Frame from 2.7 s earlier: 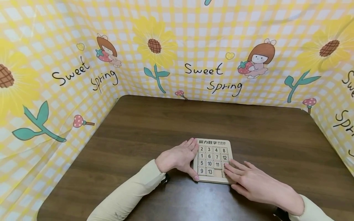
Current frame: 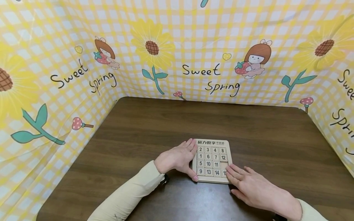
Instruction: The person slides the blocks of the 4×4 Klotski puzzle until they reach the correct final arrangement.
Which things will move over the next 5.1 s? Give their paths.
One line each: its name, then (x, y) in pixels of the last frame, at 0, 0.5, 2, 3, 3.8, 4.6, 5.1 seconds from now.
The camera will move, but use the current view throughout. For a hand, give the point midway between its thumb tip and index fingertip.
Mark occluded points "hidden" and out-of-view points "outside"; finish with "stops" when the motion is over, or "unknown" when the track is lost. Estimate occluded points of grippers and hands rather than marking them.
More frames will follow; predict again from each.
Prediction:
wooden tile number 12: (223, 158) (224, 158) (224, 165) (224, 165) (224, 165) (224, 165) hidden
wooden tile number 8: (222, 150) (222, 150) (223, 151) (223, 157) hidden (223, 157) hidden
right hand: (221, 180) (219, 168) (217, 161) (217, 163) (211, 157) (217, 156) (203, 155)

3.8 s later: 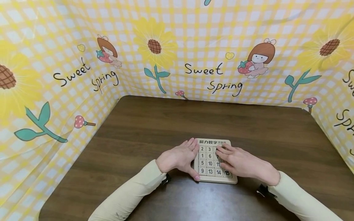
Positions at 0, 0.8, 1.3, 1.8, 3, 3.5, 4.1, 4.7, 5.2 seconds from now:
wooden tile number 3: (210, 149) (210, 149) (210, 149) (216, 150) hidden hidden (217, 150) stops
wooden tile number 2: (202, 149) (202, 149) (202, 149) (202, 149) (203, 149) (210, 149) stops
right hand: (212, 157) (219, 156) (205, 155) (208, 156) (197, 156) (205, 156) (200, 162) (198, 156) (200, 159)

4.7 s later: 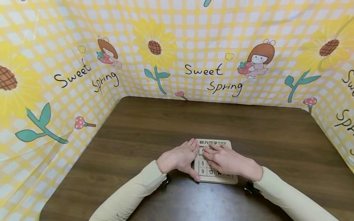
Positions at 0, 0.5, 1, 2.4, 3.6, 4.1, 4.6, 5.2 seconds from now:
wooden tile number 9: (202, 171) (202, 171) (202, 171) (203, 171) (203, 164) stops
wooden tile number 13: (211, 172) (211, 172) (211, 172) (211, 172) (211, 172) (210, 172) (203, 172) (202, 172)
right hand: (199, 157) (200, 159) (201, 171) (202, 180) (205, 174) (209, 179) (202, 179) (214, 178)

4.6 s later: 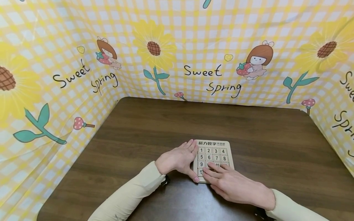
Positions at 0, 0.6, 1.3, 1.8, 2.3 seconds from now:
right hand: (201, 180) (212, 179) (214, 181) (210, 180) (220, 181)

